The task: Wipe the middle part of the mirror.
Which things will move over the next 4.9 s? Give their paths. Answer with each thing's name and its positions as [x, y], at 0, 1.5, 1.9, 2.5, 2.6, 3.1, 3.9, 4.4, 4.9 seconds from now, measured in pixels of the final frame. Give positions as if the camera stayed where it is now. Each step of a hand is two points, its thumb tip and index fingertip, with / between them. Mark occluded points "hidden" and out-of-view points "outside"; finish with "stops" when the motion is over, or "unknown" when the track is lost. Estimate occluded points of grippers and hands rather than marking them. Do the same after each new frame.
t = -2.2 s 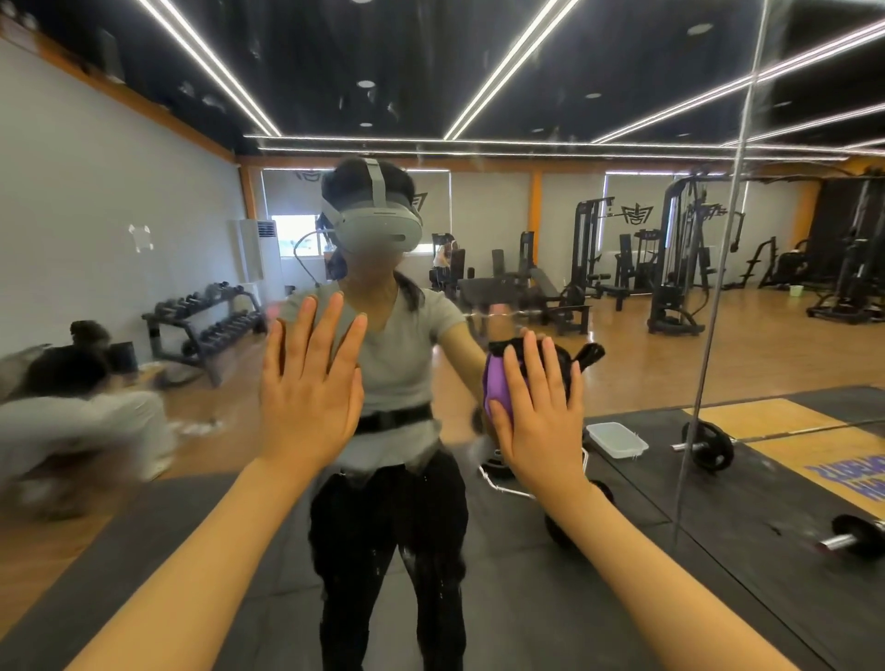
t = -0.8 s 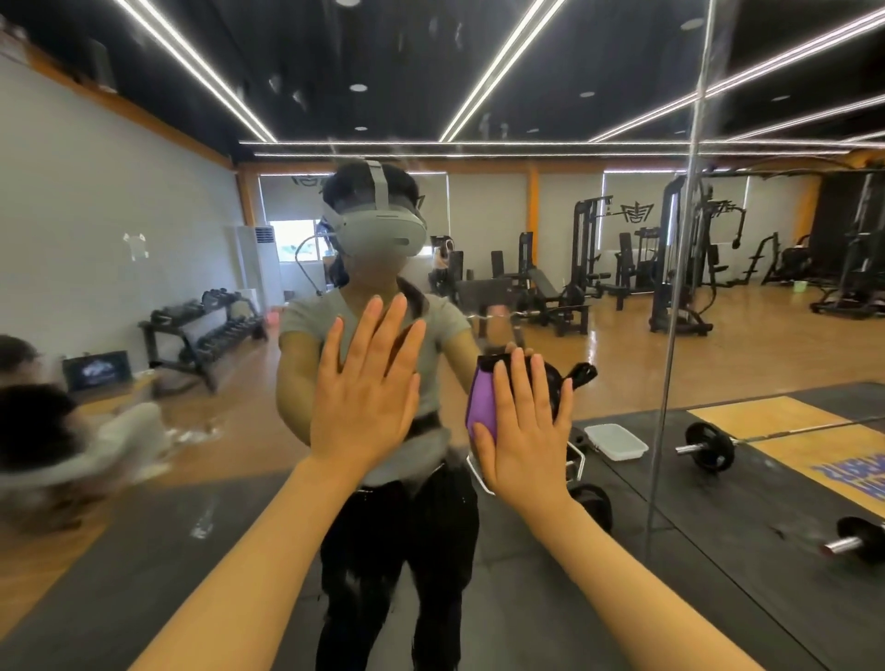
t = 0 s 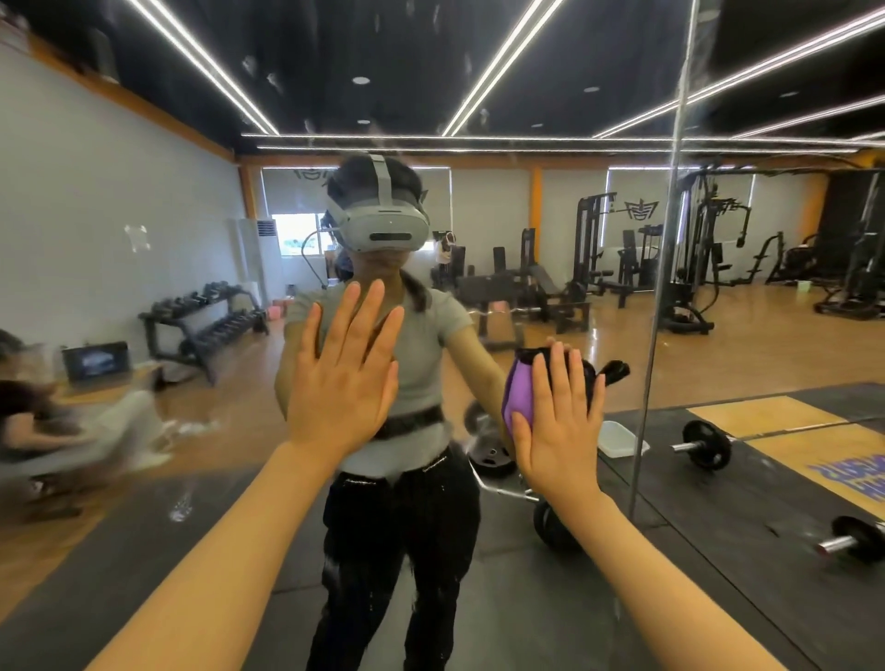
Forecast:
purple and black cleaning cloth: [548, 393] [588, 414] [601, 402] [598, 417] [595, 418] [584, 444] [578, 491] [571, 494] [546, 426]
left hand: [389, 351]/[389, 297] [391, 350]/[389, 297] [389, 348]/[388, 295] [412, 452]/[410, 393] [413, 476]/[413, 416] [431, 500]/[420, 448] stops
right hand: [518, 398]/[542, 351] [553, 420]/[582, 374] [571, 411]/[595, 363] [563, 426]/[591, 379] [561, 430]/[589, 383] [551, 452]/[580, 408] [548, 499]/[567, 453] [540, 503]/[556, 455] [514, 440]/[527, 395]

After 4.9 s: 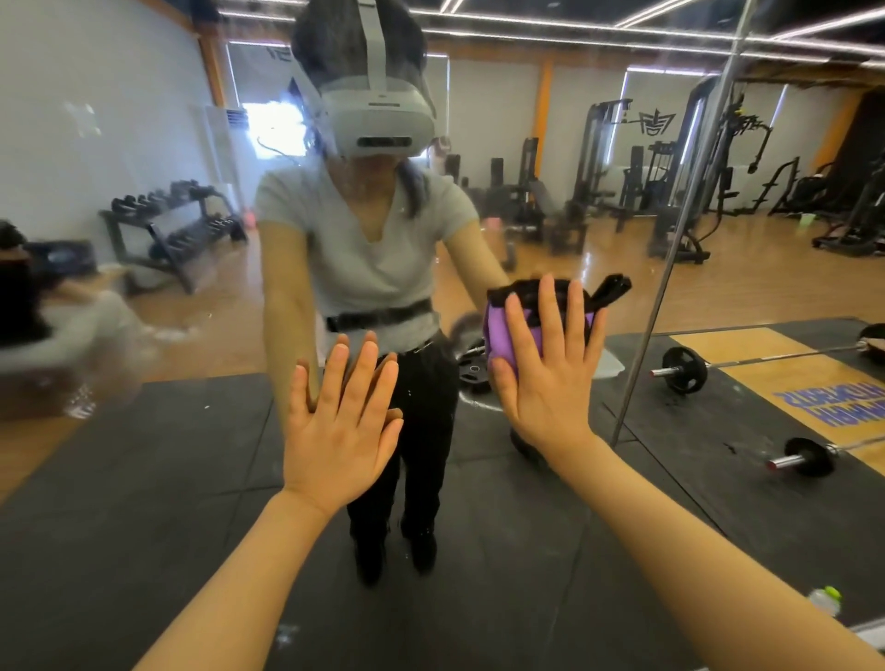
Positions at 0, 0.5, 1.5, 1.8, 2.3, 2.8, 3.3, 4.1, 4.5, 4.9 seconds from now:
purple and black cleaning cloth: [536, 327] [506, 306] [418, 401] [407, 348] [376, 434] [344, 345] [301, 314] [249, 314] [246, 433] [195, 352]
left hand: [398, 404]/[386, 350] [393, 417]/[385, 351] [264, 350]/[264, 289] [266, 350]/[265, 289] [266, 351]/[266, 291] [126, 353]/[112, 285] [133, 356]/[115, 289] [131, 356]/[111, 286] [64, 412]/[18, 347] [55, 410]/[9, 349]
right hand: [497, 342]/[516, 289] [463, 323]/[479, 260] [383, 414]/[388, 362] [370, 367]/[375, 309] [348, 459]/[341, 409] [313, 375]/[304, 315] [270, 343]/[255, 278] [224, 341]/[206, 277] [235, 457]/[193, 413] [171, 377]/[136, 319]

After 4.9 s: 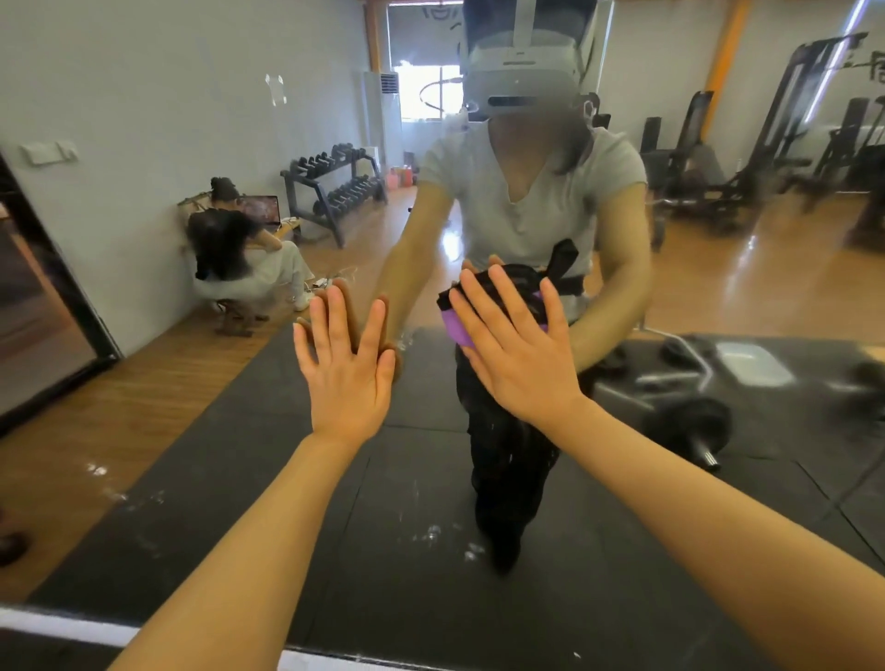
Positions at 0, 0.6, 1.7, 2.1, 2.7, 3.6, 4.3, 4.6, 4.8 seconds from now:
purple and black cleaning cloth: [495, 310] [468, 382] [486, 383] [485, 384] [405, 336] [392, 326] [375, 317] [372, 404] [343, 332]
left hand: [385, 340]/[372, 291] [405, 395]/[396, 342] [490, 386]/[431, 357] [471, 383]/[469, 373] [397, 344]/[396, 325] [421, 353]/[426, 293] [402, 314]/[365, 265] [393, 422]/[357, 377] [368, 329]/[323, 288]
right hand: [468, 327]/[462, 278] [472, 398]/[445, 352] [495, 387]/[491, 326] [505, 383]/[497, 325] [483, 325]/[467, 278] [493, 325]/[495, 276] [478, 345]/[485, 295] stops

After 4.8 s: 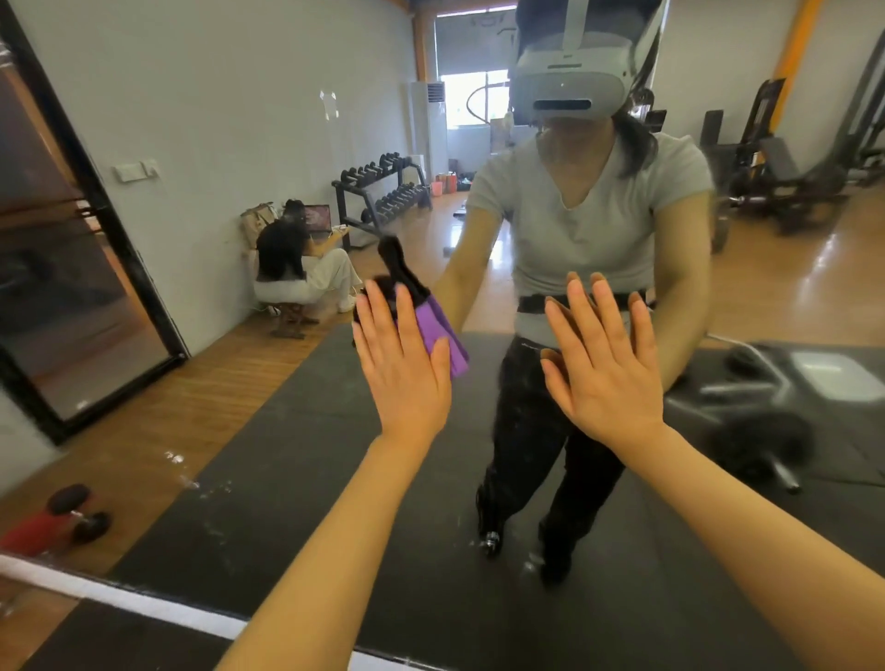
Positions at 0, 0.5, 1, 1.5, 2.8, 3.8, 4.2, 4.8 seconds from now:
purple and black cleaning cloth: [412, 329] [385, 376] [338, 315] [328, 309] [292, 312] [286, 399] [255, 332] [180, 276]
left hand: [437, 327]/[392, 285] [414, 381]/[378, 334] [378, 334]/[361, 278] [368, 331]/[347, 270] [332, 337]/[324, 284] [282, 424]/[313, 410] [274, 354]/[288, 317] [203, 292]/[211, 249]
right hand: [550, 344]/[561, 291] [526, 357]/[540, 298] [427, 367]/[438, 317] [426, 368]/[441, 319] [427, 366]/[442, 319] [369, 369]/[378, 325] [366, 369]/[373, 324] [337, 362]/[349, 314]

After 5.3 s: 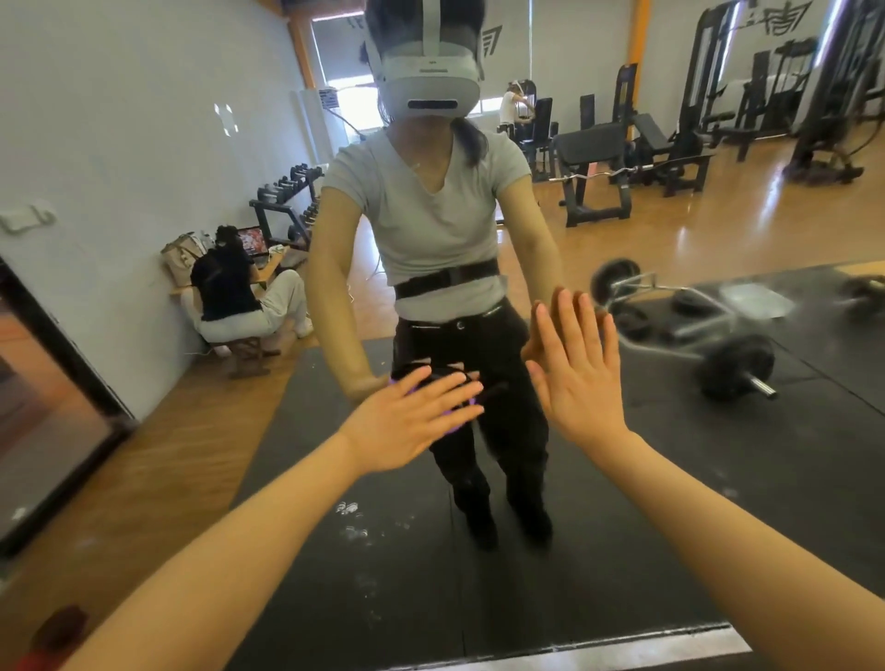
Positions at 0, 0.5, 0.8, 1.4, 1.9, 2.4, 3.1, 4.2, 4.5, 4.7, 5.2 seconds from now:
purple and black cleaning cloth: [431, 393] [380, 314] [391, 372] [316, 312] [306, 315] [316, 391] [276, 382] [292, 391] [295, 390] [275, 399] [243, 343]
left hand: [430, 424]/[476, 392] [414, 340]/[432, 287] [409, 399]/[440, 362] [351, 337]/[366, 287] [332, 333]/[353, 283] [326, 413]/[360, 383] [294, 402]/[318, 365] [306, 406]/[307, 362] [310, 407]/[316, 357] [290, 424]/[296, 371] [275, 351]/[263, 299]
right hand: [532, 353]/[546, 301] [526, 355]/[546, 300] [515, 348]/[531, 298] [440, 343]/[443, 296] [443, 347]/[444, 298] [444, 347]/[445, 297] [405, 358]/[416, 310] [402, 360]/[409, 307] stops

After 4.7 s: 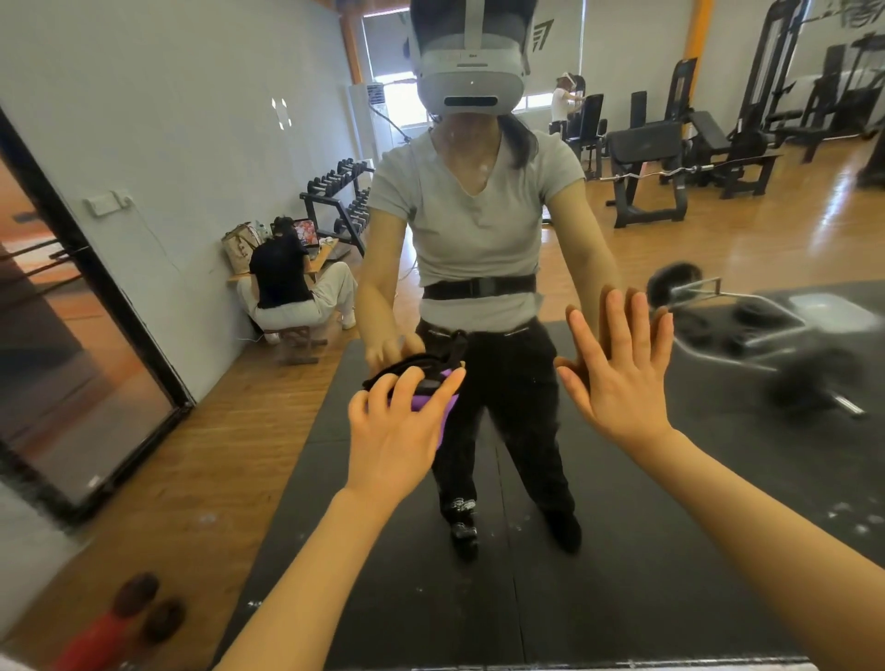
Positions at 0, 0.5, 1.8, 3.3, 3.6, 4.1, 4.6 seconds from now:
purple and black cleaning cloth: [420, 390] [408, 331] [423, 367] [301, 303] [358, 424] [262, 321] [241, 387]
left hand: [429, 416]/[447, 362] [434, 341]/[432, 287] [449, 372]/[462, 323] [342, 313]/[330, 252] [370, 451]/[397, 414] [301, 340]/[299, 285] [274, 394]/[278, 359]
right hand: [558, 355]/[579, 302] [555, 357]/[577, 302] [578, 357]/[584, 307] [448, 362]/[459, 309] [445, 363]/[455, 312] [376, 368]/[382, 311] [344, 380]/[357, 331]

